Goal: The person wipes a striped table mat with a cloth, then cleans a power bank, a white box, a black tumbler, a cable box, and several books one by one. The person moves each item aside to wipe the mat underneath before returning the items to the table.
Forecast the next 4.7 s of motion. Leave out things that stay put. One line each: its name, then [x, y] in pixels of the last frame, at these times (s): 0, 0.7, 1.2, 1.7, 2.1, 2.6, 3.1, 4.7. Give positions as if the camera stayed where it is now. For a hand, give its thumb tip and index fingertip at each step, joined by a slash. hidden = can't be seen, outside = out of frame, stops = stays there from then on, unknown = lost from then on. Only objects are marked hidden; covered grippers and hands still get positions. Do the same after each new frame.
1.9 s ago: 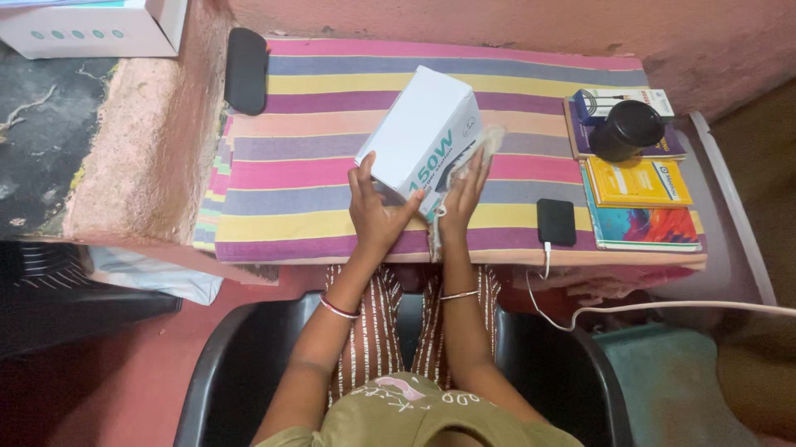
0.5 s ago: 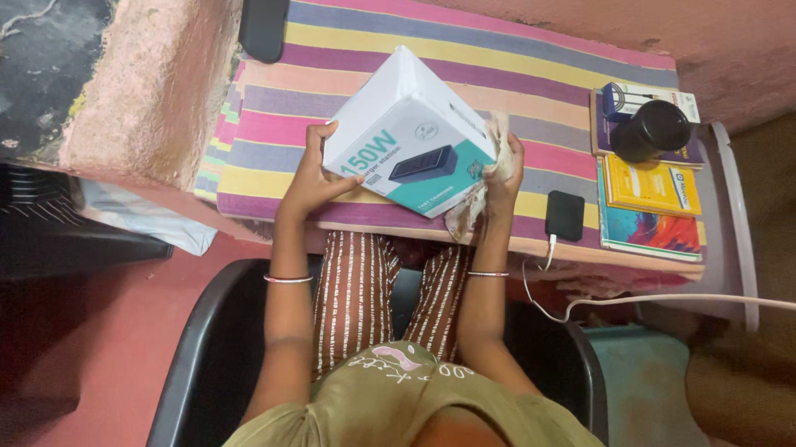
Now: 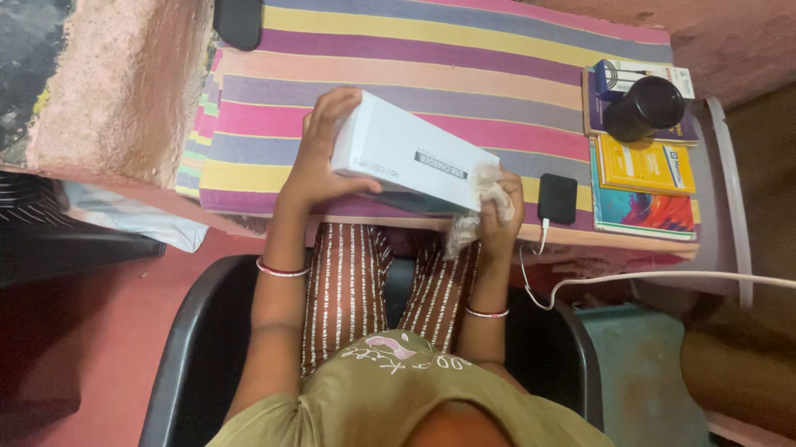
white and teal USB charger box: [414, 155] [416, 184] [397, 188] [402, 198] [416, 177] [429, 202] [426, 204] [374, 133]
off-white cleaning cloth: [480, 205] [455, 170] [465, 252] [438, 218] [395, 221] [466, 244] [494, 204] [462, 205]
left hand: [383, 196]/[358, 100] [406, 236]/[403, 149] [336, 203]/[356, 155] [363, 203]/[361, 196] [365, 199]/[364, 203] [367, 203]/[392, 191] [405, 226]/[396, 199] [312, 148]/[297, 146]
right hand: [485, 196]/[490, 184] [447, 189]/[470, 142] [467, 247]/[479, 221] [432, 223]/[458, 180] [377, 241]/[407, 187] [434, 255]/[464, 222] [504, 235]/[506, 167] [451, 168]/[452, 143]

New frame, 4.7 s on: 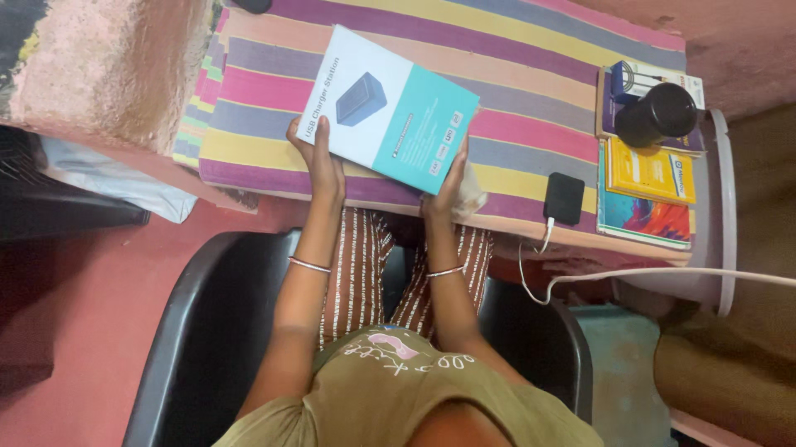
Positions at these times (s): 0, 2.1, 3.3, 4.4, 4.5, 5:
white and teal USB charger box: [388, 109] outside outside stops
off-white cleaning cloth: [470, 192] [447, 183] [687, 105] [512, 147] [508, 176] [485, 184]
black tumbler: [655, 115] [655, 115] [670, 139] [451, 171] stops
left hand: [322, 120]/[304, 115] outside [478, 214]/[481, 203] [433, 152]/[451, 139] [432, 148]/[449, 134] [445, 162]/[456, 143]
right hand: [464, 153]/[466, 128] [405, 174]/[415, 183] [642, 123]/[684, 119] [482, 179]/[503, 143] [477, 196]/[499, 156] [462, 211]/[480, 163]

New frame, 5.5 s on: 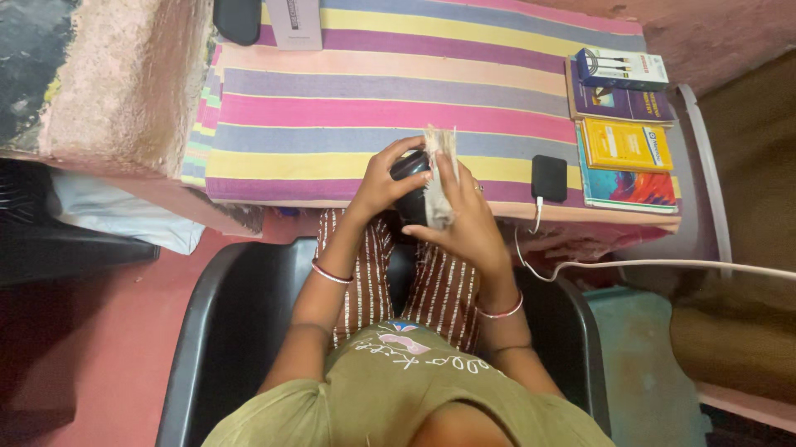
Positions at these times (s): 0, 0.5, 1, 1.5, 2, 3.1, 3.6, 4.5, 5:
off-white cleaning cloth: [438, 176] [449, 176] [432, 204] [459, 204] [450, 194] [430, 166] [418, 161] [436, 162] [459, 204]
black tumbler: [413, 186] [416, 202] [404, 220] [431, 214] [420, 218] [410, 200] [392, 171] [405, 174] [420, 192]
left hand: [426, 176]/[426, 138] [409, 162]/[426, 144] [401, 167]/[420, 174] [392, 169]/[415, 175] [409, 201]/[414, 169] [384, 185]/[411, 174] [377, 183]/[410, 175] [385, 177]/[405, 170] [382, 203]/[396, 180]
right hand: [407, 228]/[440, 155] [444, 213]/[439, 157] [409, 265]/[418, 201] [442, 231]/[441, 208] [464, 219]/[444, 191] [456, 163]/[429, 157] [373, 215]/[422, 151] [413, 203]/[437, 158] [448, 218]/[433, 166]

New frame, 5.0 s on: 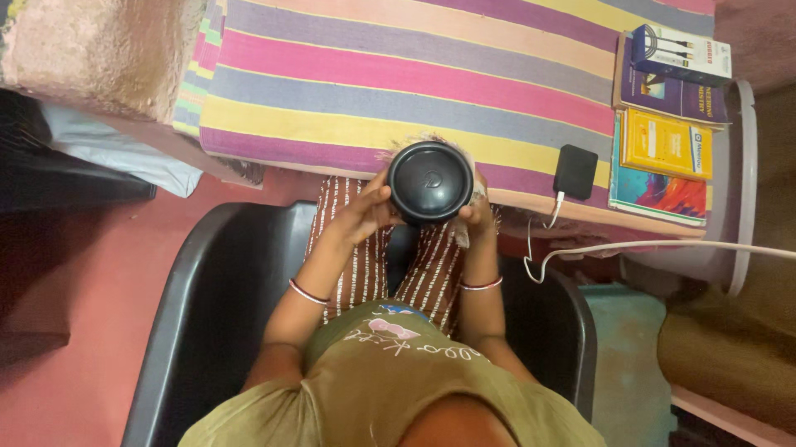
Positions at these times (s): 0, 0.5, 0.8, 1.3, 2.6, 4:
off-white cleaning cloth: [470, 199] [458, 166] [405, 236] [437, 259] [436, 191] outside
black tumbler: [430, 181] [429, 170] [407, 165] [440, 206] [402, 206] outside
left hand: [387, 189]/[405, 162] [405, 200]/[394, 150] [417, 209]/[365, 151] [418, 228]/[405, 164] [417, 228]/[415, 205] [382, 144]/[368, 129]
right hand: [456, 213]/[448, 152] [469, 198]/[458, 166] [446, 230]/[427, 191] [473, 200]/[439, 175] [401, 244]/[419, 182] outside

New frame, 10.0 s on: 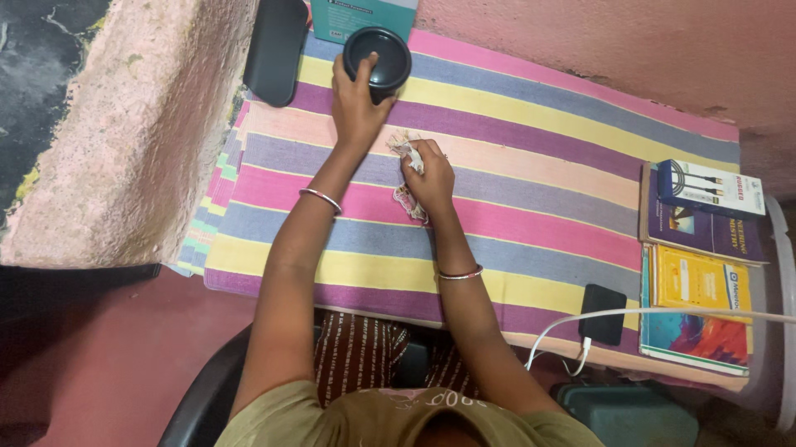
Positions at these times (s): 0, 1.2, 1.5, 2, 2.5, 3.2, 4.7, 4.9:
off-white cleaning cloth: [408, 174] [493, 176] [647, 201] [650, 190] [626, 223] [421, 348] [440, 412] [442, 424]
white and blue cable box: [710, 189] [710, 189] [710, 189] [708, 197] [686, 167] [467, 242] [452, 285] [447, 291]
left hand: [393, 97]/[373, 53] [496, 279]/[485, 243] [532, 310]/[533, 287] [514, 296]/[516, 278] [485, 273]/[488, 262] [438, 271]/[460, 245] [449, 311]/[444, 265] [439, 296]/[446, 273]
right hand: [407, 155]/[410, 145] [503, 161]/[504, 147] [675, 176]/[696, 178] [684, 159]/[731, 187] [655, 172]/[696, 179] [420, 353]/[418, 324] [437, 373]/[453, 316] [450, 374]/[441, 332]

